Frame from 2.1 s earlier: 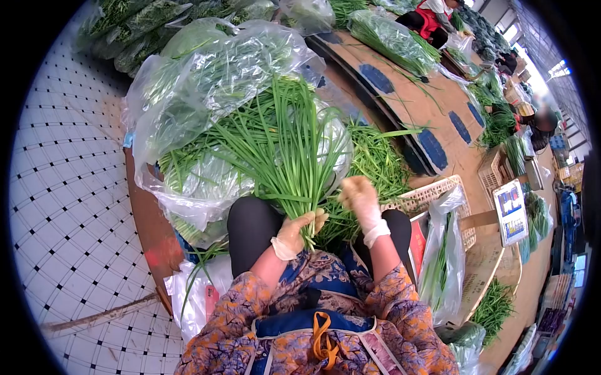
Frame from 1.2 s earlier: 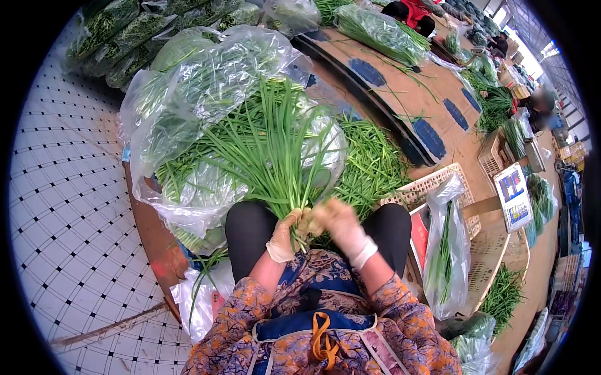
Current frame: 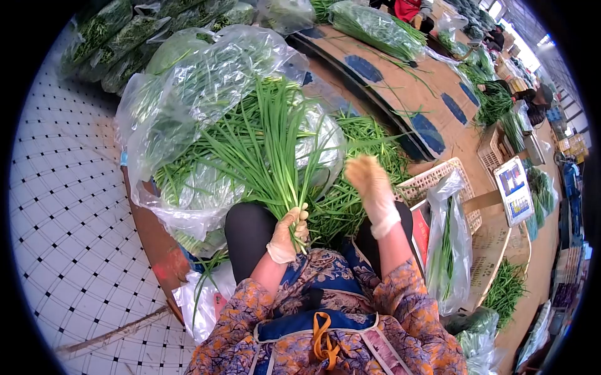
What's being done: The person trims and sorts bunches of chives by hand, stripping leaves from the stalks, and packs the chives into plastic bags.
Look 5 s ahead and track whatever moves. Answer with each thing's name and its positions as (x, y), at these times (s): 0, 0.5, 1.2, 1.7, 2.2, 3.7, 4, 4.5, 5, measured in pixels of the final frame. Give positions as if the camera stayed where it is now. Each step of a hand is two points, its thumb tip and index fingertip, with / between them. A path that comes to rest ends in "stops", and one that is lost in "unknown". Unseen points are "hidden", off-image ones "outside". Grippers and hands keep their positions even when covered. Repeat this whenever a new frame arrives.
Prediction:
left hand: (295, 211)/(305, 205) (297, 210)/(306, 211) (301, 212)/(310, 213) (301, 213)/(306, 212) (310, 214)/(310, 208) (307, 219)/(304, 205) (313, 229)/(312, 212) (299, 207)/(308, 206) (306, 214)/(309, 208)
right hand: (372, 154)/(363, 161) (311, 197)/(305, 189) (305, 208)/(309, 210) (309, 210)/(310, 210) (310, 198)/(317, 192) (310, 198)/(309, 176) (306, 210)/(298, 197) (386, 166)/(376, 164) (321, 208)/(316, 205)

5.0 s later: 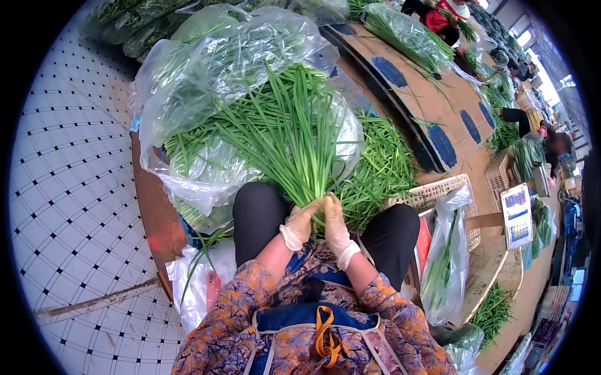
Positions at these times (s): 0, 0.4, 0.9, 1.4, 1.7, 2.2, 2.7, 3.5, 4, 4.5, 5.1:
bunch of green chives: (299, 150) (315, 137) (303, 159) (302, 162) stops
left hand: (319, 202)/(322, 197) (331, 212)/(311, 184) (324, 211)/(327, 207) (326, 215)/(328, 205) (321, 209)/(325, 202) (319, 209)/(318, 200) (317, 208)/(323, 199) (319, 204)/(324, 198) (320, 205)/(325, 205) (325, 211)/(328, 203) (323, 215)/(321, 204)
right hand: (335, 198)/(329, 194) (310, 190)/(313, 173) (319, 190)/(316, 188) (321, 171)/(324, 157) (353, 167)/(349, 163) (439, 155)/(440, 147) (336, 191)/(333, 191) (334, 231)/(334, 232) (329, 240)/(329, 238) (338, 202)/(336, 204) (367, 182)/(365, 181)

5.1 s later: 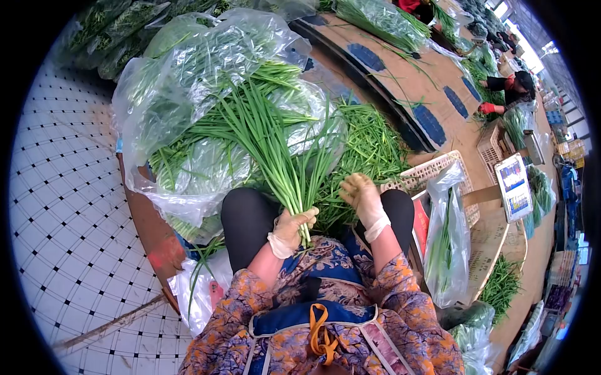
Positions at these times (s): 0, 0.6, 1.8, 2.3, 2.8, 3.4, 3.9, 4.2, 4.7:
bunch of green chives: (285, 164) (289, 162) (289, 159) (291, 154) (289, 154) (296, 161) (301, 164) (310, 153) (400, 159)
left hand: (312, 213)/(309, 202) (313, 212)/(322, 208) (298, 206)/(311, 197) (294, 203)/(314, 202) (291, 204)/(312, 197) (280, 234)/(298, 223) (288, 193)/(319, 193) (312, 202)/(328, 194) (342, 246)/(338, 215)
right hand: (353, 173)/(352, 173) (314, 185)/(313, 180) (292, 185)/(303, 179) (294, 181)/(302, 178) (287, 205)/(291, 208) (273, 259)/(274, 253) (311, 246)/(324, 208) (310, 223)/(311, 196) (383, 175)/(370, 167)

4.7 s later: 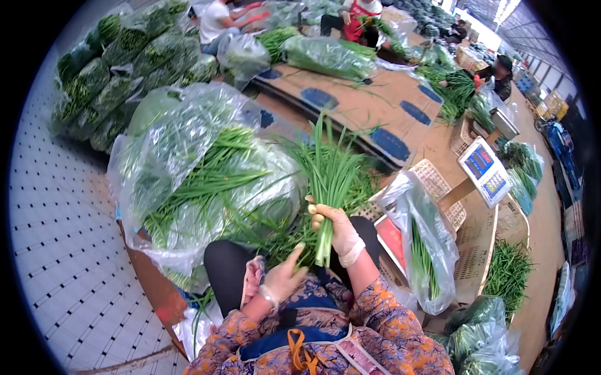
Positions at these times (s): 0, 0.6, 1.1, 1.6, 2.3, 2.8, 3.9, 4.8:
bunch of green chives: (329, 187) (338, 189) (413, 232) (433, 243) hidden hidden hidden hidden
left hand: (305, 275)/(298, 249) (396, 219)/(370, 179) (411, 170)/(416, 178) (335, 199)/(333, 191) (277, 216)/(278, 216) (191, 171)/(190, 163) (230, 195)/(235, 198) (205, 227)/(190, 225)
right hand: (321, 205)/(311, 202) (370, 245)/(374, 217) (427, 250)/(432, 240) (391, 246)/(387, 236) (264, 176)/(259, 159) (241, 138)/(244, 115) (223, 159)/(233, 159) (260, 181)/(263, 161)

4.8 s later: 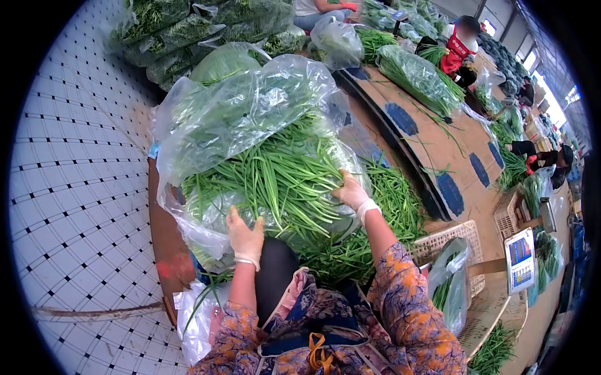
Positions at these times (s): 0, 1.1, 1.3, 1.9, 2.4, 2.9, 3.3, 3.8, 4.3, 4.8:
bunch of green chives: (300, 178) (357, 90) (399, 86) (309, 212) (304, 214) (308, 214) (308, 214) (312, 214) (312, 216) (328, 217)
left hand: (256, 216)/(239, 208) (308, 197)/(301, 181) (322, 210)/(317, 192) (324, 258)/(335, 257) (319, 256)/(329, 254) (319, 254)/(331, 256) (320, 253)/(330, 258) (311, 250)/(327, 256) (321, 256)/(329, 256) (339, 270)/(326, 251)
right hand: (333, 191)/(340, 169) (402, 126)/(400, 109) (412, 151)/(413, 140) (340, 252)/(343, 250) (326, 282)/(325, 278) (328, 245)/(330, 243) (382, 252)/(377, 248) (336, 237)/(339, 239) (431, 242)/(423, 232) (321, 257)/(322, 239)

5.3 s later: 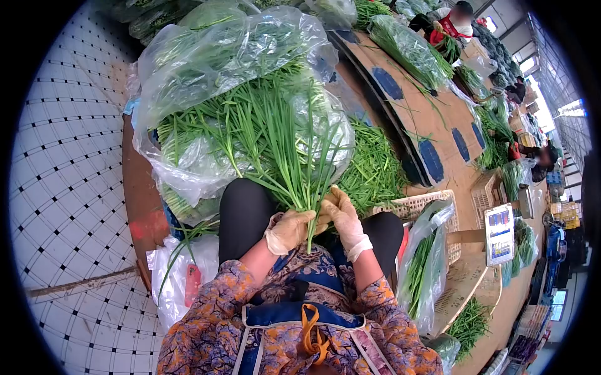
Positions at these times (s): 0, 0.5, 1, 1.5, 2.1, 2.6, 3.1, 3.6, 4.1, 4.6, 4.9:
bunch of green chives: (302, 169) (301, 165) (298, 162) (301, 160) (305, 164) (308, 161) (305, 160) (303, 161) (307, 162) (345, 165) (361, 170)
left hand: (314, 212)/(322, 204) (313, 217)/(324, 212) (312, 217)/(312, 205) (313, 215)/(304, 198) (305, 206)/(318, 206) (310, 212)/(312, 208) (296, 203)/(310, 203) (296, 206)/(302, 203) (289, 199)/(314, 201) (330, 246)/(326, 232) (318, 210)/(320, 194)
right hand: (326, 203)/(334, 189) (326, 190)/(337, 168) (306, 217)/(304, 215) (355, 184)/(352, 185) (305, 227)/(302, 221) (308, 189)/(309, 192) (299, 244)/(299, 240) (312, 189)/(312, 197) (322, 191)/(318, 192) (330, 193)/(331, 189) (349, 199)/(349, 196)

